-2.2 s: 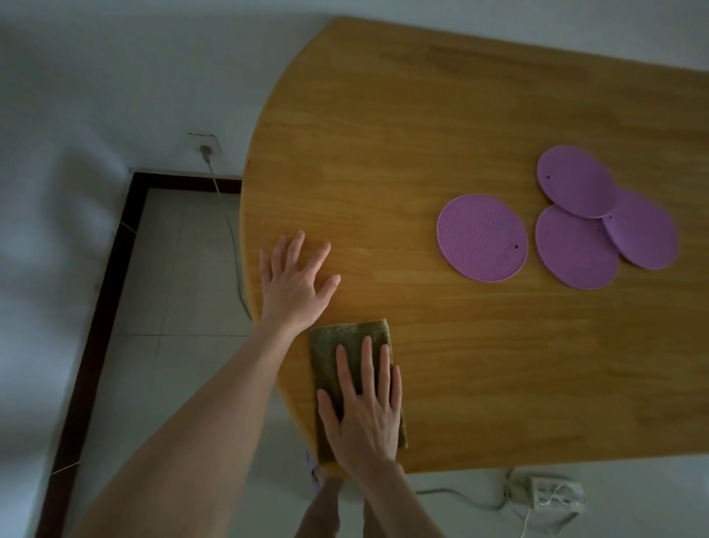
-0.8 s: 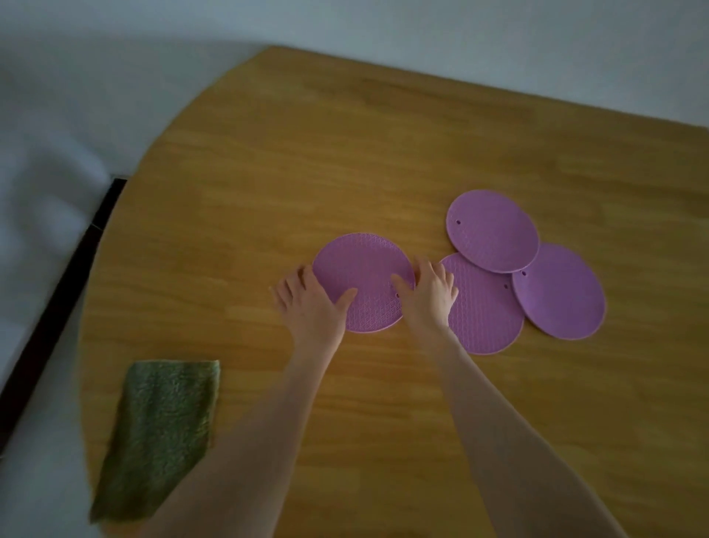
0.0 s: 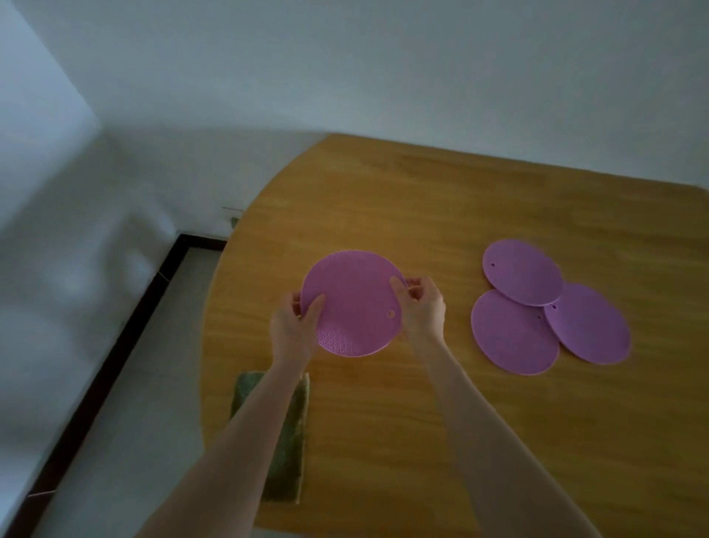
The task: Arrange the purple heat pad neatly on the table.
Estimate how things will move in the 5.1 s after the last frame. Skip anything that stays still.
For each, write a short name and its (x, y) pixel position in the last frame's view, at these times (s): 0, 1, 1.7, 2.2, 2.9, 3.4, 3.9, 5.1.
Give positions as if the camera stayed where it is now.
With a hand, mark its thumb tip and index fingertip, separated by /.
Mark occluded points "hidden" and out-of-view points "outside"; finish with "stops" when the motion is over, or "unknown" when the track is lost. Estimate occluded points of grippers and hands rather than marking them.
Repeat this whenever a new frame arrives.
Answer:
round purple heat pad: (353, 303) (273, 287) stops
round purple heat pad: (522, 272) (522, 272) (522, 272) (522, 272) (522, 272) (522, 272) (521, 273) (582, 306)
left hand: (320, 293)/(312, 296) (243, 281)/(234, 285) (247, 287)/(230, 291) (373, 279)/(349, 276) (600, 311)/(567, 303) (558, 285)/(535, 287) (519, 266)/(488, 270) (547, 312)/(539, 315)
right hand: (395, 276)/(400, 284) (302, 260)/(310, 269) (313, 260)/(321, 266) (428, 265)/(427, 270) (649, 300)/(641, 305) (608, 281)/(605, 287) (566, 266)/(565, 270) (667, 308)/(658, 319)

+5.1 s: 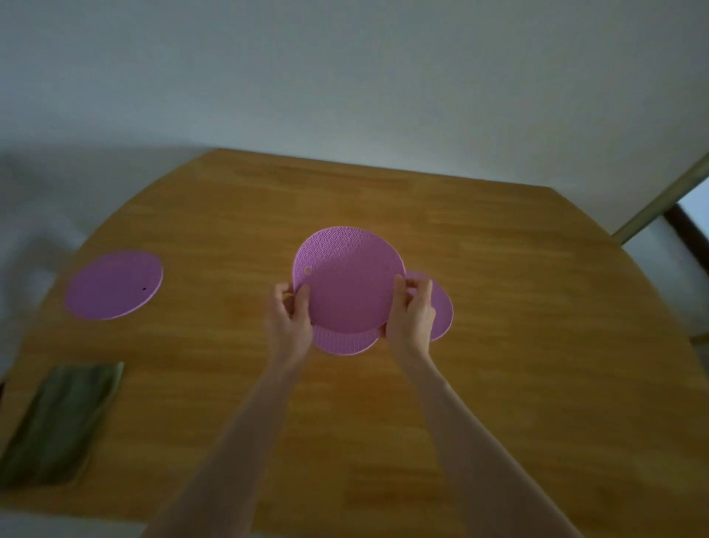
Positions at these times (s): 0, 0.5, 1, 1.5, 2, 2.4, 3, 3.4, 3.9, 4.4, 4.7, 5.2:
round purple heat pad: (349, 280) (271, 378) (217, 418) (209, 416) (215, 417) (226, 420) stops
round purple heat pad: (432, 306) (432, 306) (432, 306) (432, 306) (432, 306) (432, 306) (432, 306) (432, 306) (432, 306) (412, 305) (416, 312) (449, 382)
left hand: (304, 285)/(301, 288) (211, 390)/(210, 391) (163, 425)/(161, 425) (161, 419)/(155, 421) (171, 426)/(163, 432) (183, 430)/(173, 434) (219, 408)/(199, 397) (307, 369)/(290, 356) (384, 309)/(363, 305) (391, 302)/(372, 302) (390, 307)/(382, 310) (418, 381)/(411, 385)
right hand: (401, 274)/(401, 286) (323, 385)/(325, 391) (258, 417)/(262, 424) (247, 416)/(253, 418) (251, 416)/(257, 420) (265, 419)/(269, 424) (302, 406)/(303, 409) (374, 367)/(380, 373) (450, 308)/(454, 311) (450, 293)/(458, 292) (448, 301)/(448, 306) (491, 377)/(491, 383)

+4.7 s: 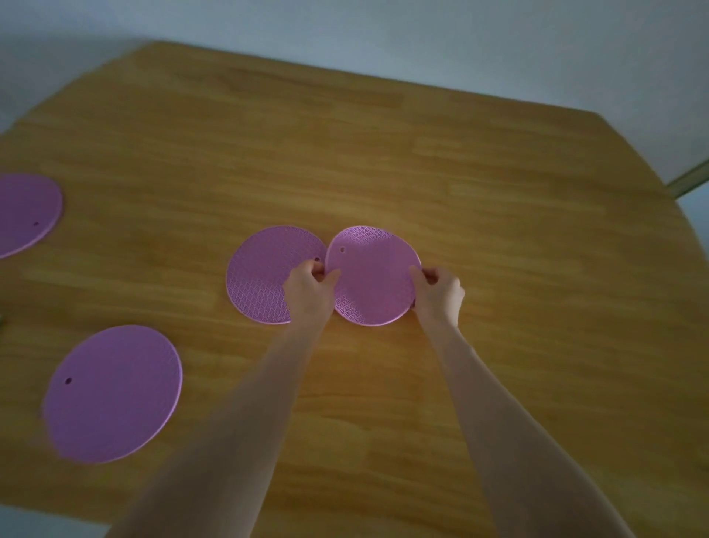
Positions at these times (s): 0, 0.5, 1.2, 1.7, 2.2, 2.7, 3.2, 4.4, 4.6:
round purple heat pad: (373, 275) (395, 371) (419, 435) (412, 420) stops
round purple heat pad: (276, 273) (276, 273) (276, 273) (276, 273) (276, 273) (278, 274) (292, 279) (592, 289) (595, 280)
left hand: (337, 268)/(328, 269) (353, 367)/(343, 370) (374, 425)/(360, 428) (369, 402)/(339, 379) (287, 325)/(250, 311) (255, 277)/(220, 278) (254, 280)/(244, 284) (558, 280)/(538, 276) (562, 270)/(544, 269)
right hand: (415, 265)/(415, 271) (450, 370)/(449, 377) (474, 433)/(473, 441) (461, 397)/(474, 396) (364, 309)/(376, 307) (313, 253)/(333, 250) (331, 258)/(336, 265) (648, 287)/(651, 295) (650, 277)/(650, 285)

